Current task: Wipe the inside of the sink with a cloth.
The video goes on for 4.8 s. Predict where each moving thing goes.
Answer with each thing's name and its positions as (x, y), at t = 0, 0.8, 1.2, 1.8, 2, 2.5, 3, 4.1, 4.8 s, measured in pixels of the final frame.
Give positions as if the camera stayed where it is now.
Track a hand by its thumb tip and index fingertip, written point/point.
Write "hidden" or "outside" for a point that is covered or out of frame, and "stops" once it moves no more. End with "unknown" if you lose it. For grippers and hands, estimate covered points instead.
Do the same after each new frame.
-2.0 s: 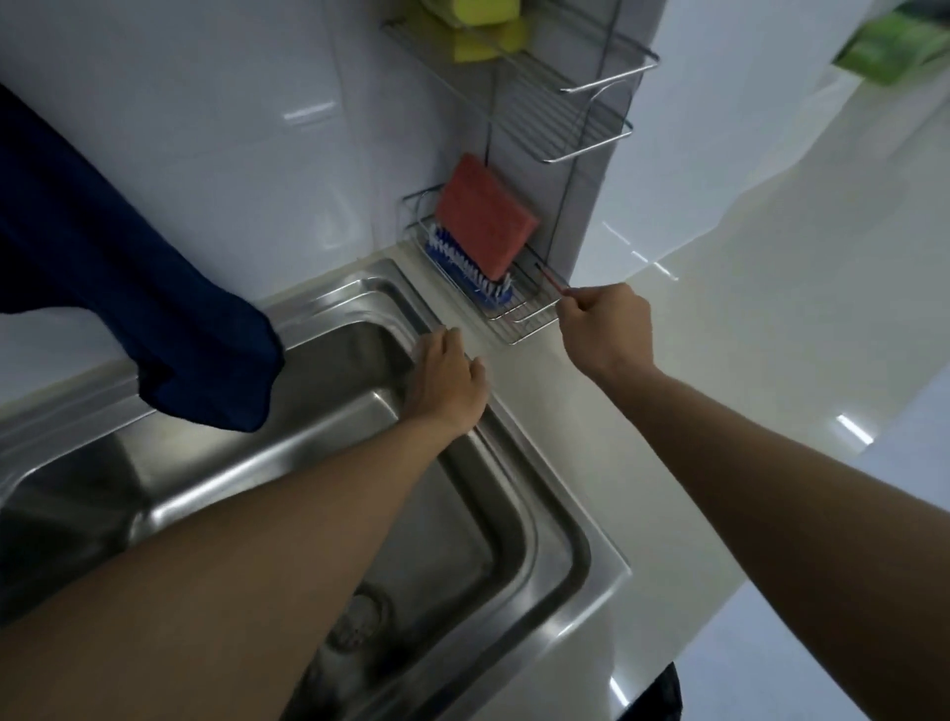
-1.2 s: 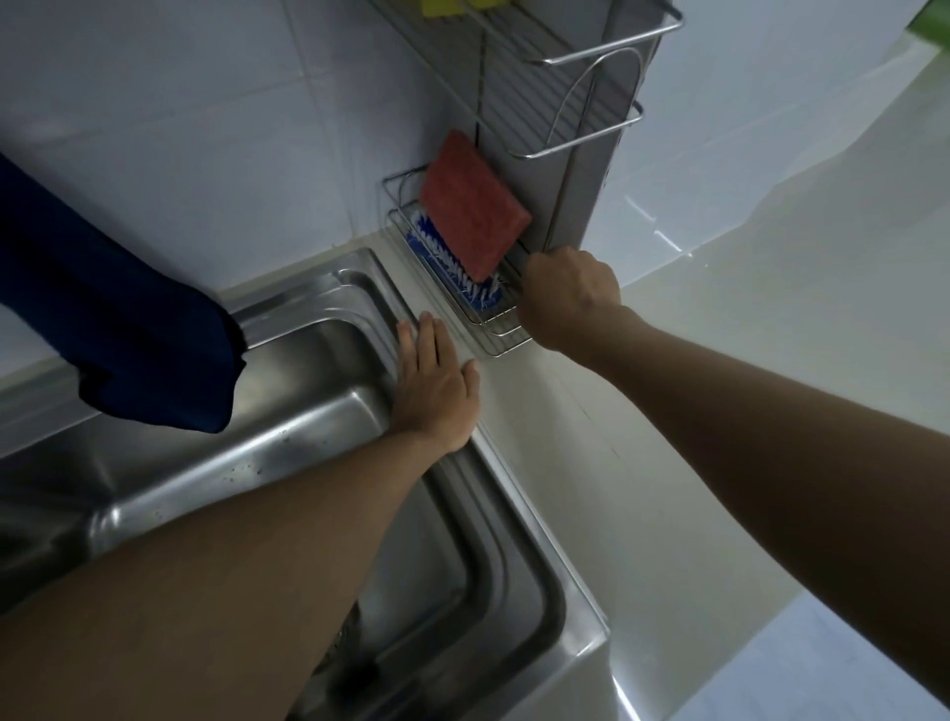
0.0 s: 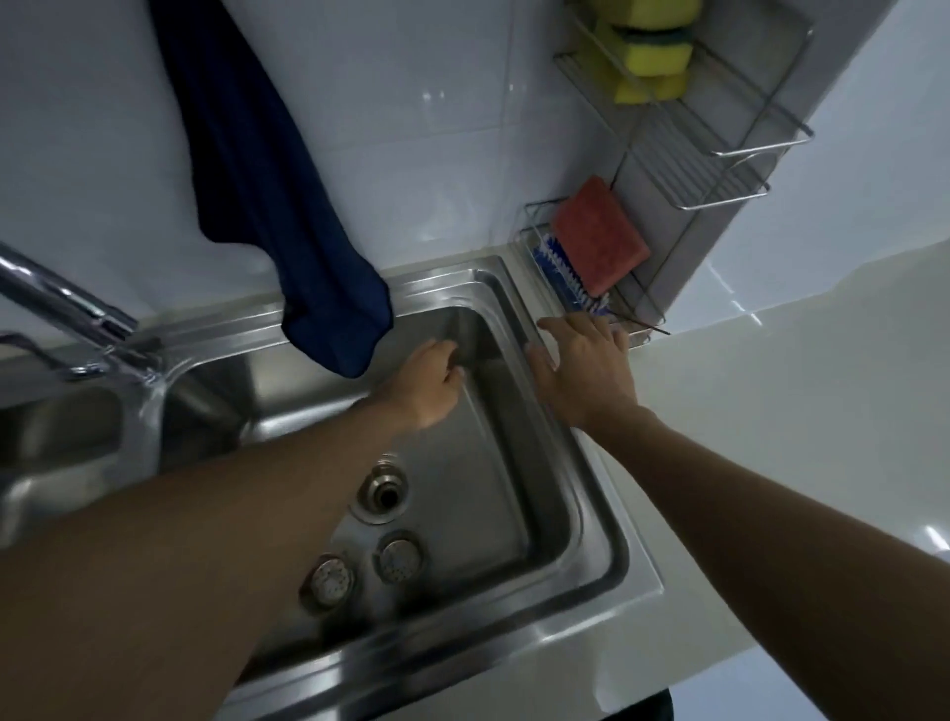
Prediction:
dark blue cloth: (270, 186) (270, 186) (270, 186) (251, 167) (233, 156) (242, 190) (257, 282) (342, 478) (70, 576)
left hand: (459, 367)/(451, 345) (177, 59)/(155, 13) outside outside outside (145, 10)/(116, 21) outside (255, 679)/(255, 493) unknown
right hand: (530, 345)/(540, 327) (280, 90)/(319, 64) outside outside outside outside (171, 80)/(168, 80) (465, 589)/(413, 330) outside

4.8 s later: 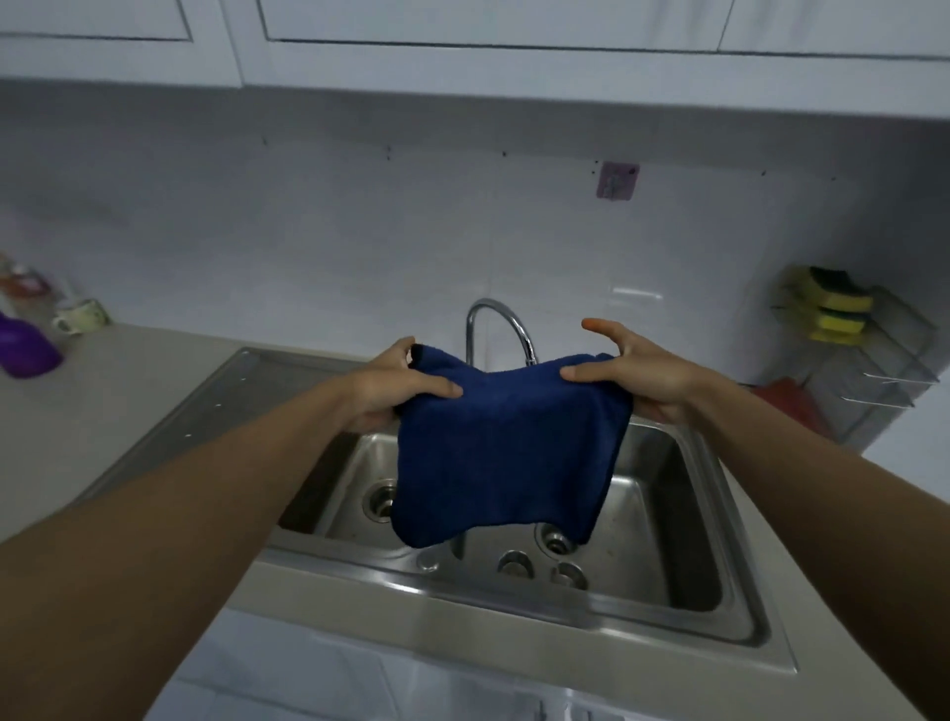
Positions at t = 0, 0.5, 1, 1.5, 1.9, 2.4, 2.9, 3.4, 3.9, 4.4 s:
dark blue cloth: (505, 446) (412, 447) (386, 435) (381, 430) (401, 418) (369, 413) (352, 410) (295, 453) (289, 516) (313, 449)
left hand: (464, 395)/(433, 348) (332, 418)/(334, 371) (325, 401)/(316, 408) (341, 390)/(356, 391) (341, 372)/(359, 362) (330, 380)/(343, 374) (298, 370)/(309, 370) (243, 443)/(252, 438) (215, 508)/(227, 506) (248, 446)/(253, 432)
right hand: (562, 378)/(574, 324) (468, 405)/(470, 334) (430, 394)/(433, 396) (415, 348)/(414, 357) (396, 371)/(393, 377) (389, 389)/(384, 392) (365, 370)/(349, 373) (306, 447)/(285, 437) (262, 481)/(290, 469) (302, 417)/(330, 402)

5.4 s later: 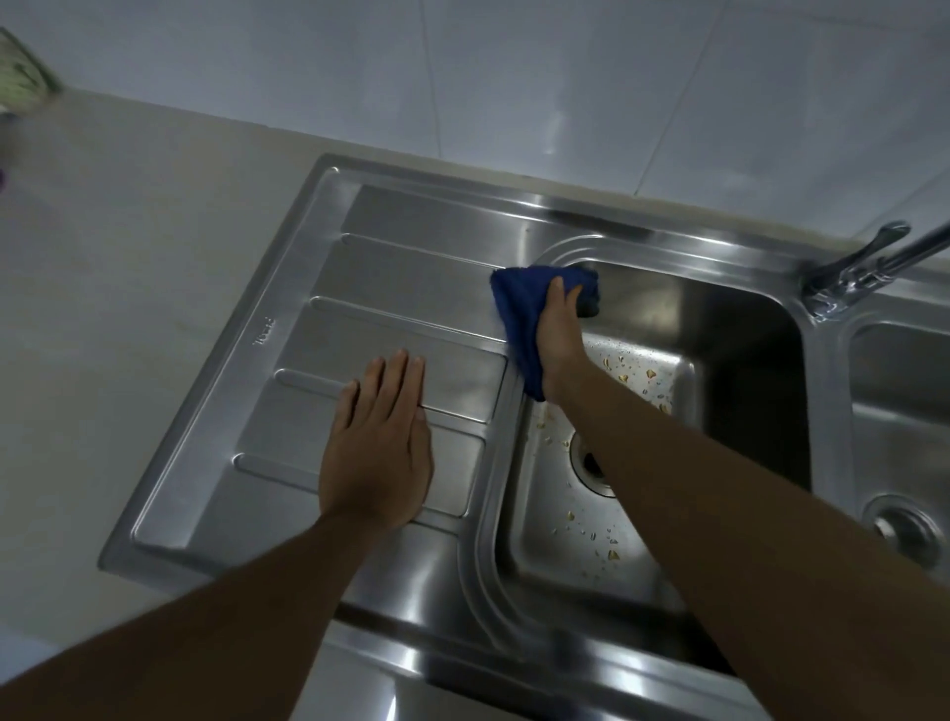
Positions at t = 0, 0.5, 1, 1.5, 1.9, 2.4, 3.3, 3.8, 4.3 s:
dark blue cloth: (528, 308) (509, 316) (506, 327) (494, 414) (503, 553) (616, 636) (767, 468) (756, 325) (641, 307)
left hand: (415, 414)/(409, 359) (416, 414)/(410, 362) (415, 413)/(409, 361) (414, 412)/(408, 360) (466, 449)/(461, 394) (525, 451)/(499, 393) (531, 418)/(507, 363) stops
right hand: (558, 279)/(568, 284) (536, 281)/(574, 274) (533, 301)/(566, 284) (515, 375)/(545, 346) (519, 555)/(515, 518) (588, 604)/(608, 632) (724, 472)/(736, 440) (744, 377)/(721, 359) (682, 327)/(635, 316)

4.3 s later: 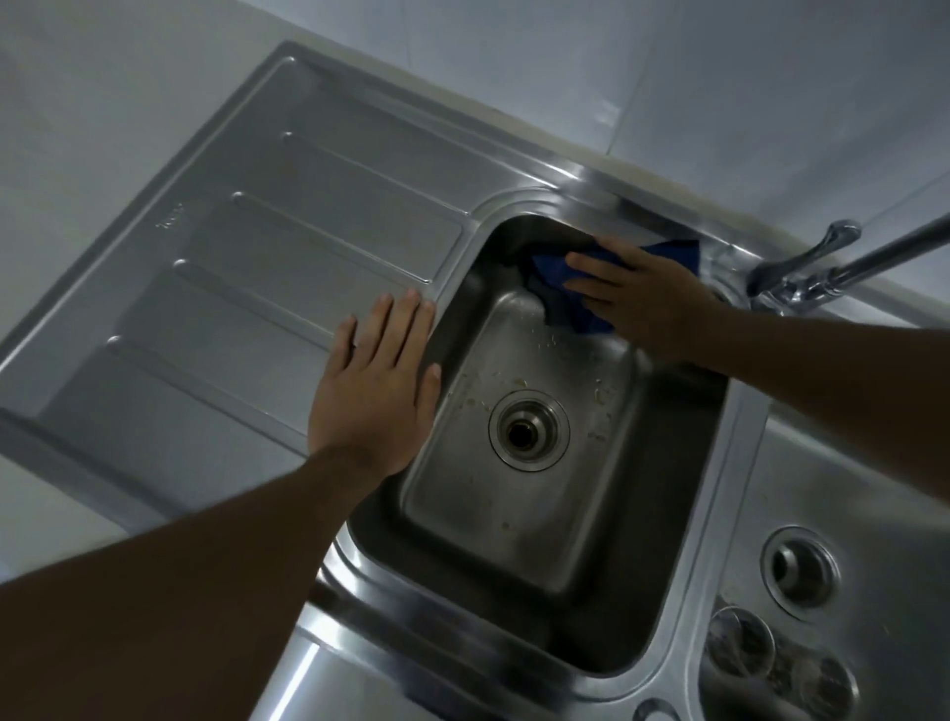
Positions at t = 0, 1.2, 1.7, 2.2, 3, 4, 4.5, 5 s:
dark blue cloth: (594, 282) (602, 586) (423, 543) (450, 453) (493, 355) (549, 351) (548, 504) (496, 483)
left hand: (433, 363)/(417, 301) (408, 377)/(410, 316) (397, 380)/(410, 323) stops
right hand: (630, 312)/(587, 291) (565, 539)/(595, 519) (406, 510)/(417, 521) (464, 427)/(457, 446) (451, 396)/(475, 350) (535, 383)/(551, 337) (522, 479)/(536, 428) (475, 507)/(494, 440)

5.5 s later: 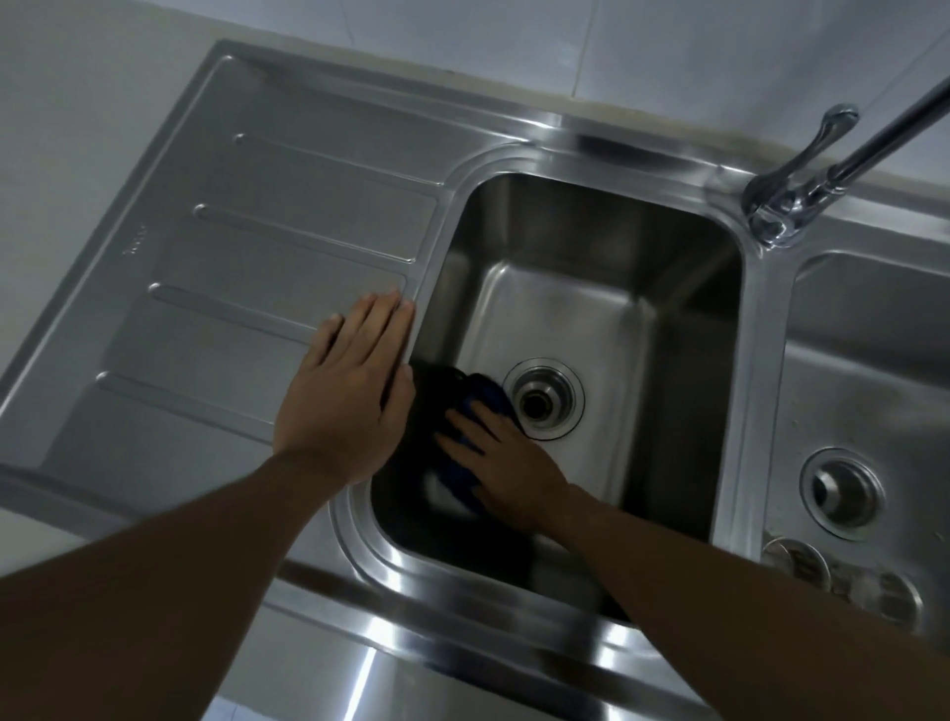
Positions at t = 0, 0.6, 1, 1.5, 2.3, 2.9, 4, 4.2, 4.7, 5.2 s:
dark blue cloth: (468, 424) (512, 312) (602, 376) (562, 521) (457, 523) (465, 433) (613, 380) (612, 459) (534, 544) (519, 541)
left hand: (400, 365)/(399, 302) (402, 367)/(401, 303) (402, 365)/(400, 303) (403, 365)/(401, 301) (401, 365)/(400, 301) (403, 366)/(400, 303) (402, 366)/(399, 301) (400, 366)/(399, 302) (410, 393)/(392, 330) (415, 443)/(397, 371)
right hand: (470, 477)/(445, 428) (517, 326)/(503, 283) (594, 361)/(609, 313) (520, 511)/(539, 488) (409, 490)/(401, 489) (465, 452)/(457, 425) (600, 361)/(606, 315) (582, 427)/(593, 370) (487, 531)/(510, 514) (480, 542)/(495, 529)

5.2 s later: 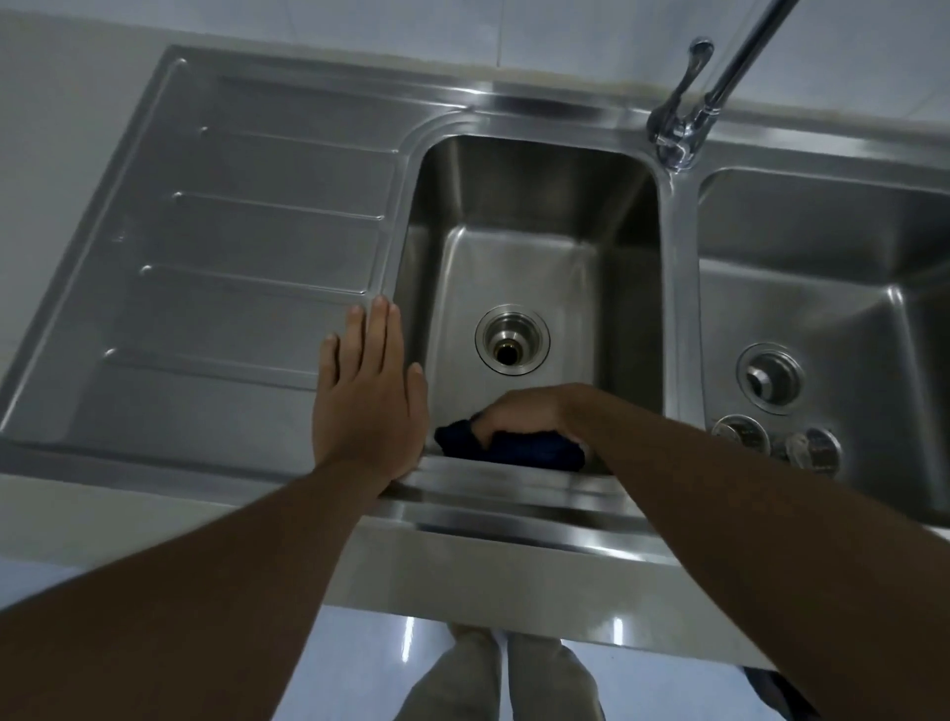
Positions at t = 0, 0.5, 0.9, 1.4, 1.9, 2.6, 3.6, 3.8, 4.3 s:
dark blue cloth: (512, 447) (511, 453) (568, 429) (713, 434) (690, 328) (673, 250) (790, 501) (870, 513) (889, 518)
left hand: (411, 364)/(385, 307) (409, 364)/(385, 307) (407, 365)/(382, 308) (620, 439)/(605, 393) (636, 451)/(612, 387) (639, 458)/(622, 392) (639, 450)/(632, 388) (693, 426)/(682, 363) (721, 394)/(703, 337)
right hand: (479, 450)/(489, 448) (470, 441)/(488, 442) (543, 397)/(546, 414) (715, 398)/(702, 386) (682, 284)/(690, 247) (642, 242)/(689, 180) (760, 495)/(754, 487) (834, 501)/(830, 505) (839, 489)/(837, 496)

